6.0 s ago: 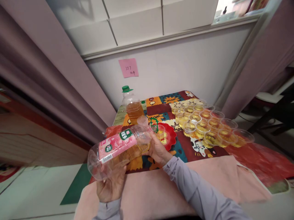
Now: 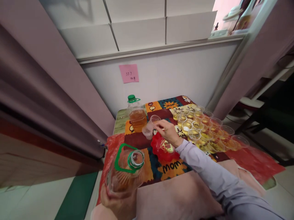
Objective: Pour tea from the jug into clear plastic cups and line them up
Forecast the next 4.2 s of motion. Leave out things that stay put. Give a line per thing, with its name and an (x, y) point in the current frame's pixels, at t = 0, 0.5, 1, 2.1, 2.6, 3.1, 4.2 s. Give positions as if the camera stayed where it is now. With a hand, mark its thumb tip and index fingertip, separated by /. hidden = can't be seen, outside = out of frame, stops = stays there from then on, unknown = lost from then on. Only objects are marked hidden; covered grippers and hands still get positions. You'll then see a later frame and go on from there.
clear jug with pink label: hidden hidden (131, 169) (139, 166) (144, 163) (134, 169) (130, 164)
clear plastic cup: (154, 123) (168, 147) (167, 144) (169, 142) stops
right hand: (156, 128)/(154, 128) (169, 146)/(167, 147) (167, 146)/(167, 134) (162, 166)/(158, 149) (161, 148)/(158, 145) (161, 146)/(154, 145) (160, 142)/(154, 146)

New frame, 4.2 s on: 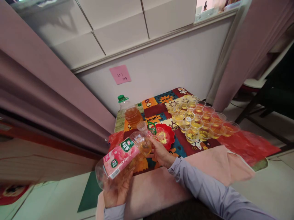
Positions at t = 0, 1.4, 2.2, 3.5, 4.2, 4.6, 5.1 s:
left hand: (103, 174)/(115, 161) (108, 174)/(116, 161) (107, 174)/(114, 161) (107, 174)/(117, 159) (107, 173)/(117, 159) (108, 173)/(116, 159) (110, 174)/(116, 161)

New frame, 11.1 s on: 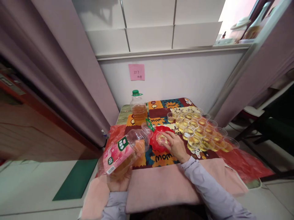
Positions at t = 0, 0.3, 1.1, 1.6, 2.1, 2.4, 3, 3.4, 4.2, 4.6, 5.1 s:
clear jug with pink label: (124, 149) (125, 150) (128, 151) (129, 150) (128, 150) (129, 149) (128, 148) stops
right hand: (163, 142)/(161, 134) (162, 141)/(166, 131) (155, 144)/(155, 138) (151, 149)/(151, 142) (151, 149)/(151, 142) (151, 150)/(151, 142) (152, 149)/(152, 141) stops

